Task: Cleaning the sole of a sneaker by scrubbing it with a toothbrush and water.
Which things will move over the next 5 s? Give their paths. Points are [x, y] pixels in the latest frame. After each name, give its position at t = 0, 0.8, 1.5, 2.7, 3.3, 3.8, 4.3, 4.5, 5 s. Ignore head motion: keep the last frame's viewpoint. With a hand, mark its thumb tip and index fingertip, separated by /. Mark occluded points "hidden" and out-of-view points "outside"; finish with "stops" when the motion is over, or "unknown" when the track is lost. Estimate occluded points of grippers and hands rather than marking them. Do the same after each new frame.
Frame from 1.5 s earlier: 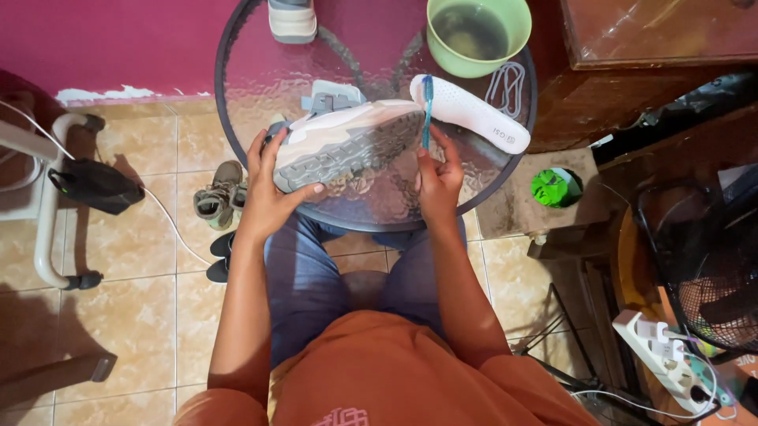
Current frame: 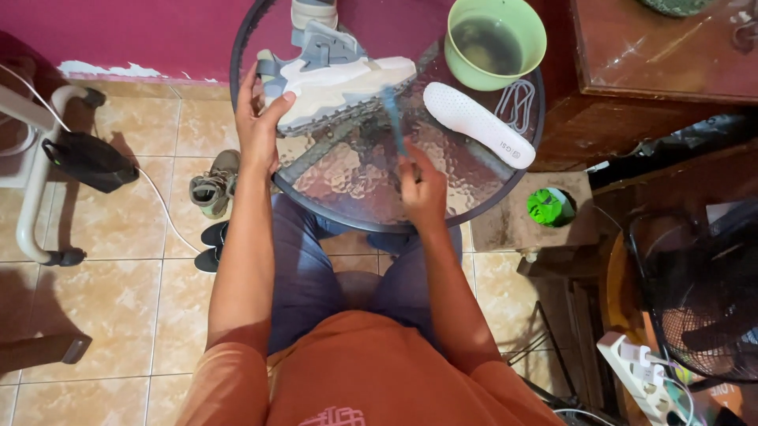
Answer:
blue toothbrush: [396, 124] [502, 53] [477, 89] [419, 97] [362, 131] [374, 120] [376, 124] [412, 105] [421, 92]
right hand: [403, 161]/[405, 141] [504, 88]/[509, 69] [484, 121]/[484, 103] [423, 131]/[425, 114] [379, 177]/[377, 154] [383, 166]/[385, 144] [391, 166]/[389, 178] [420, 150]/[419, 124] [424, 124]/[424, 112]

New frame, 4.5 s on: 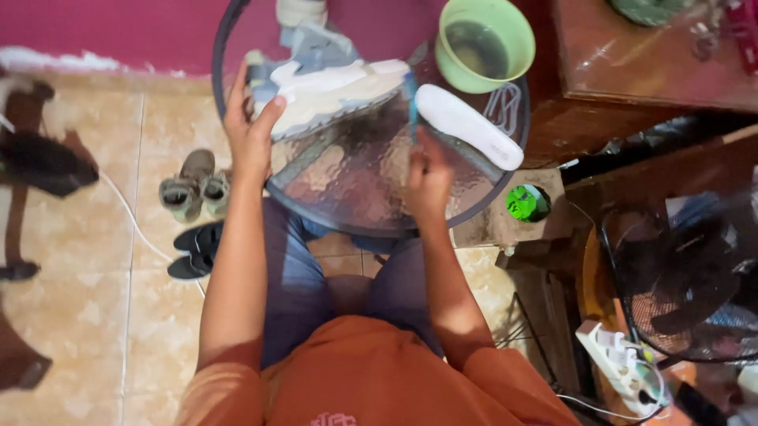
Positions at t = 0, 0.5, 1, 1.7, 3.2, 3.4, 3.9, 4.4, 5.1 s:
blue toothbrush: [412, 109] [418, 95] [418, 104] [414, 107] [400, 117] [373, 124] [367, 129] [356, 140] [331, 143]
right hand: [419, 154]/[420, 128] [421, 127]/[420, 115] [421, 136]/[419, 123] [420, 145]/[418, 128] [412, 155]/[412, 134] [385, 170]/[385, 147] [377, 174]/[378, 152] [367, 186]/[368, 166] [348, 186]/[346, 160]

